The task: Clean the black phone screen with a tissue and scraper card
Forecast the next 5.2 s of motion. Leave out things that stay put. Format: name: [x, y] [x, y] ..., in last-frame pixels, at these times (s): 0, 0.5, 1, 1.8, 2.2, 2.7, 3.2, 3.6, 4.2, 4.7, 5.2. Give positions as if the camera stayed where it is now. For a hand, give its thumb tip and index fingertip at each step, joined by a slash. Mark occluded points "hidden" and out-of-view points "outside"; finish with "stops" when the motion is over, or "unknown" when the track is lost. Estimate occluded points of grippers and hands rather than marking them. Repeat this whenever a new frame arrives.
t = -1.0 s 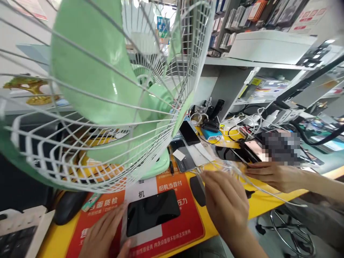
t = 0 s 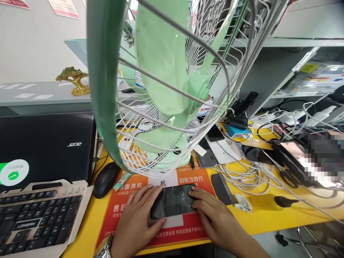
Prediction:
dark scraper card: [222, 188] [222, 188] [222, 188] [222, 188] [222, 188] [222, 188] [222, 188] [222, 188] [219, 187] [202, 185] [191, 189]
left hand: [157, 214]/[162, 188] [157, 213]/[162, 187] [155, 214]/[162, 188] [155, 214]/[162, 188] [155, 214]/[163, 188] [155, 214]/[163, 188] [155, 214]/[164, 191] [156, 214]/[164, 197] stops
right hand: [205, 211]/[193, 209] [205, 211]/[190, 206] [205, 216]/[188, 204] [190, 211]/[180, 190] [187, 211]/[178, 190] [186, 210]/[178, 189] [185, 211]/[177, 189] [171, 216]/[166, 195] [219, 191]/[222, 180] [208, 188]/[206, 175] [191, 191]/[191, 174]

